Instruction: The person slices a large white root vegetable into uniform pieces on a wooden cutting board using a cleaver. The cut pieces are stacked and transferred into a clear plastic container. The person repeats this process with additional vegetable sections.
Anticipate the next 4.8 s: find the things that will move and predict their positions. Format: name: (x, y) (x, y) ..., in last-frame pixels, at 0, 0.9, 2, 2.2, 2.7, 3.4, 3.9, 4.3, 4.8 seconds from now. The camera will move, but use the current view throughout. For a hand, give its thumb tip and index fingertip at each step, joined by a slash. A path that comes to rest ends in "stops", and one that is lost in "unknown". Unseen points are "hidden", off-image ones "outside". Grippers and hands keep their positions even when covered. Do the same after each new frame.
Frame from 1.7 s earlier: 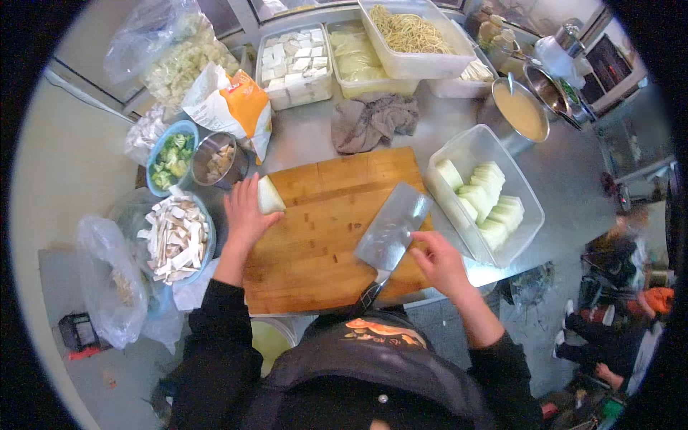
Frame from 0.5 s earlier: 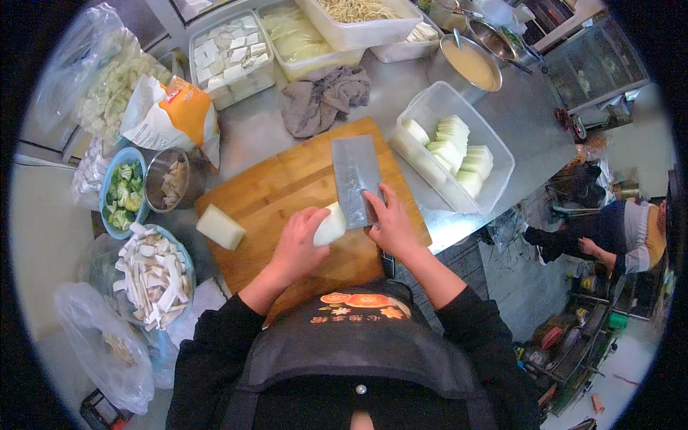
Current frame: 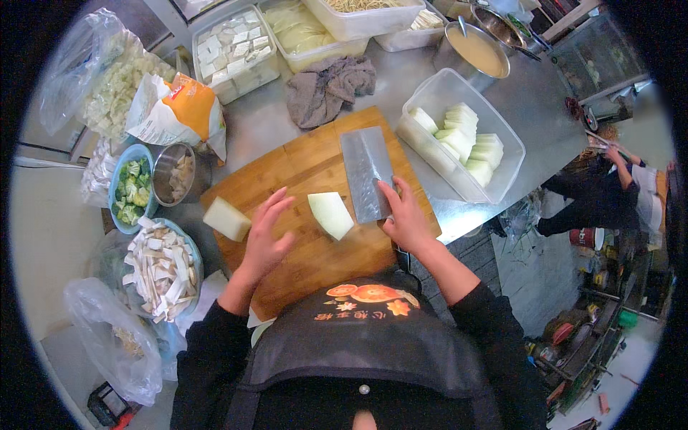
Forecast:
steel cleaver: (368, 178) (365, 177) (350, 183) (340, 188) (326, 190) (329, 186) (327, 186) (322, 186) (334, 192)
white vegetable chunk: (330, 214) (325, 211) (335, 210) (335, 209) (336, 209) (336, 210) (335, 212) (325, 217) (326, 231)
left hand: (292, 234)/(293, 196) (334, 230)/(307, 201) (328, 218)/(335, 207) (327, 218)/(334, 206) (327, 219)/(335, 207) (328, 219)/(333, 207) (329, 219)/(330, 210) (332, 229)/(319, 202) (312, 248)/(326, 231)
right hand: (391, 218)/(383, 182) (395, 225)/(391, 182) (384, 226)/(380, 207) (387, 237)/(379, 213) (373, 233)/(369, 217) (371, 230)/(370, 221) (370, 236)/(366, 221) (359, 226)/(359, 215) (365, 230)/(366, 217)

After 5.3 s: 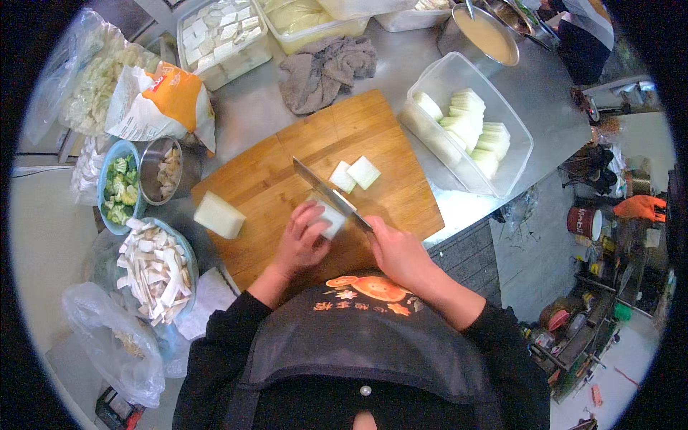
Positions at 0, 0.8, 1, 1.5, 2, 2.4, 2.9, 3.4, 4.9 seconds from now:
steel cleaver: (331, 195) (330, 203) (315, 196) (317, 199) (315, 182) (309, 194) (316, 202) (313, 194) (305, 193)
right hand: (371, 237)/(368, 220) (383, 255)/(378, 236) (364, 238)/(360, 225) (374, 247)/(371, 235) (363, 230)/(360, 217) (356, 233)/(356, 226) (371, 250)/(369, 238) (363, 242)/(362, 229) (348, 231)/(348, 220)

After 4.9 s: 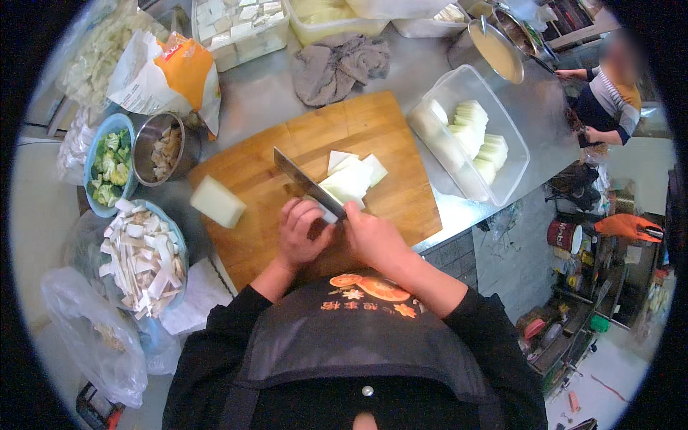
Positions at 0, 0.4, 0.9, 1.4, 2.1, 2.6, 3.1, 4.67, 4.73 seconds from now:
steel cleaver: (310, 186) (328, 201) (306, 187) (327, 207) (301, 195) (298, 193) (311, 198) (408, 175) (405, 174)
white vegetable chunk: (326, 211) (324, 210) (324, 210) (325, 210) (326, 205) (325, 200) (327, 198) (335, 195) (335, 195)
left hand: (329, 224)/(321, 211) (328, 224)/(319, 211) (328, 223)/(320, 211) (330, 225)/(320, 211) (328, 227)/(317, 214) (322, 229)/(306, 217) (313, 230)/(296, 203) (300, 195)/(306, 185) (301, 196)/(304, 186)
right hand: (351, 227)/(352, 216) (378, 252)/(379, 240) (347, 229)/(348, 217) (378, 255)/(379, 244) (349, 239)/(347, 227) (339, 241)/(336, 225) (356, 259)/(348, 227) (413, 211)/(417, 196) (413, 211)/(421, 192)

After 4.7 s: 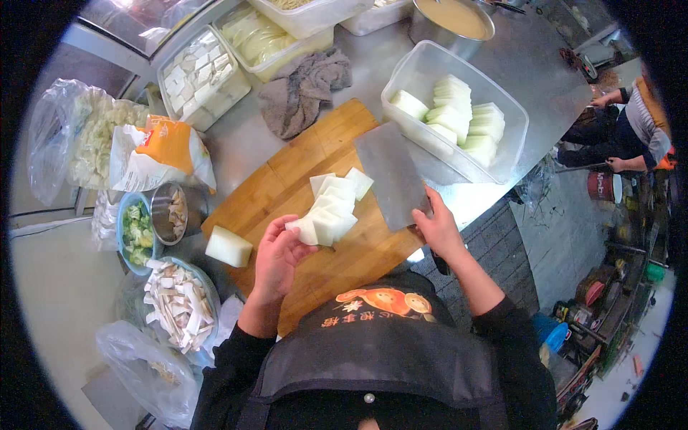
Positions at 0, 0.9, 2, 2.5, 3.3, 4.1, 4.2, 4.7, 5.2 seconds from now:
steel cleaver: (391, 178) (377, 165) stops
white vegetable chunk: (326, 218) (331, 211) (324, 233) (321, 241) stops
small white vegetable slice: (300, 228) (379, 218) (355, 223) (366, 181) (342, 190) stops
square white vegetable slice: (359, 183) (359, 183) (359, 183) (357, 181) (341, 192) stops
square white vegetable slice: (318, 183) (318, 183) (318, 183) (318, 183) (333, 193) (319, 216) (322, 217) (321, 233) (322, 234)
left hand: (293, 227)/(296, 216) (324, 229)/(318, 171) (322, 221)/(328, 210) (322, 257)/(327, 222) (322, 267)/(314, 229) (323, 265)/(311, 232) (323, 265)/(311, 232) (327, 263)/(314, 231) (329, 261)/(316, 223)
right hand: (416, 211)/(422, 189) (385, 224)/(382, 213) (364, 227)/(360, 219) (365, 194)/(371, 173) (356, 201)/(352, 181) (329, 218)/(332, 212) (335, 216)/(337, 212) (337, 237)/(336, 233) (358, 188)/(361, 176)

